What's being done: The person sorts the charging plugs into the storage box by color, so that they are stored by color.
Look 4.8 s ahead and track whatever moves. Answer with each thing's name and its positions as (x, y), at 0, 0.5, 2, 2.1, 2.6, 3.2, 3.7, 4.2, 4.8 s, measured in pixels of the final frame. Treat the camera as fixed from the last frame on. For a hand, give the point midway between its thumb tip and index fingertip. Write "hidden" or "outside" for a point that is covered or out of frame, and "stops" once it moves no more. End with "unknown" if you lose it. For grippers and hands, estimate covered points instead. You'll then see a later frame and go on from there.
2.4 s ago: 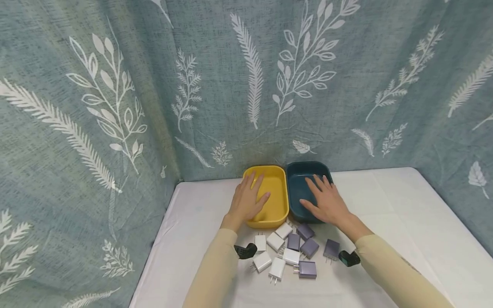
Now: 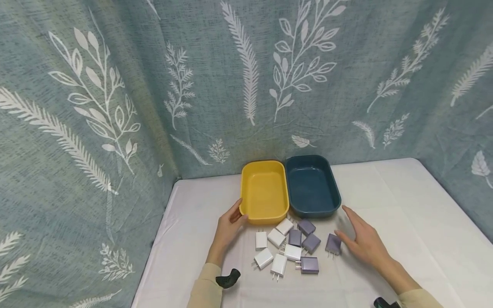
purple charging plug: (334, 244) (334, 244) (334, 246) (334, 246) (334, 245) (332, 242) (331, 235) (327, 227) (320, 219)
right hand: (327, 217) (326, 229) (324, 244) (324, 244) (324, 243) (323, 240) (322, 233) (318, 225) (311, 217)

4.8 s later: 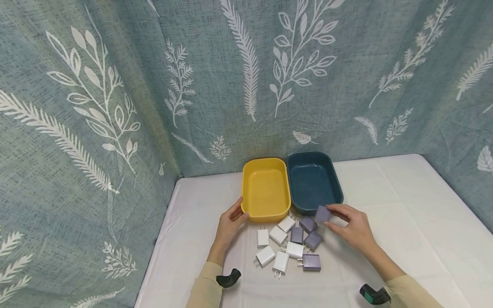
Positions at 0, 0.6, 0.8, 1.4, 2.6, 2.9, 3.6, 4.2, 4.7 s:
purple charging plug: (323, 215) (322, 206) (322, 202) (317, 199) (310, 189) (306, 188) (305, 183) hidden hidden
right hand: (314, 213) (313, 205) (313, 202) (308, 197) (301, 188) (297, 187) (296, 182) (299, 184) (301, 188)

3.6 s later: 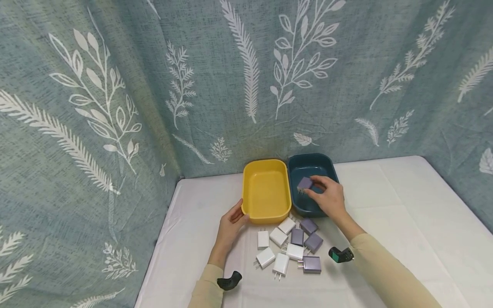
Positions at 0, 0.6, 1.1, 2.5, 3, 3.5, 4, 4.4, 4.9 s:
purple charging plug: (305, 185) hidden hidden (323, 200) stops
right hand: (296, 184) (299, 185) (302, 189) (308, 208) (304, 218) (302, 227) (302, 229) (301, 234) (303, 236)

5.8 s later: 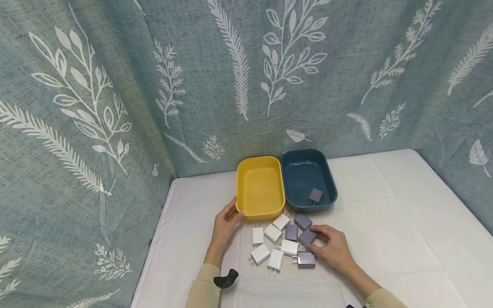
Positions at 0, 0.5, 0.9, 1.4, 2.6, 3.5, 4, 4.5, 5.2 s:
purple charging plug: (307, 237) (309, 233) (311, 226) (313, 214) (307, 194) (302, 184) (301, 180) (299, 178) (298, 196)
right hand: (296, 234) (298, 230) (299, 224) (303, 212) (297, 193) (292, 183) (292, 179) (290, 176) (294, 187)

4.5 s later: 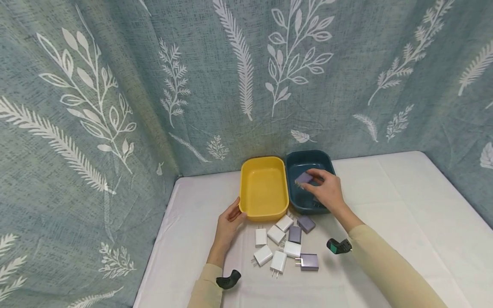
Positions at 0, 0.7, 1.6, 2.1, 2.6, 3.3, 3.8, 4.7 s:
purple charging plug: (303, 179) (302, 197) stops
right hand: (294, 178) (298, 188) (300, 209) (298, 215) (297, 219) stops

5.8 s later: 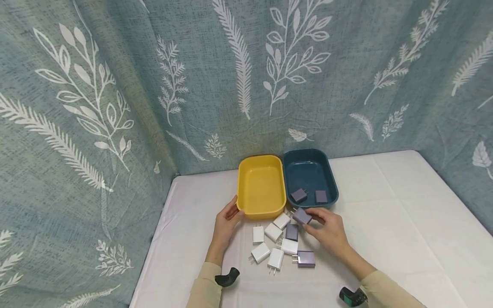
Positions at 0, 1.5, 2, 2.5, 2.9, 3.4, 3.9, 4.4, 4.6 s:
purple charging plug: (302, 216) (311, 185) (316, 178) (317, 174) (318, 171) (320, 166) (313, 182) stops
right hand: (294, 217) (302, 186) (307, 180) (308, 175) (308, 172) (310, 168) (312, 172) (313, 178) (312, 179)

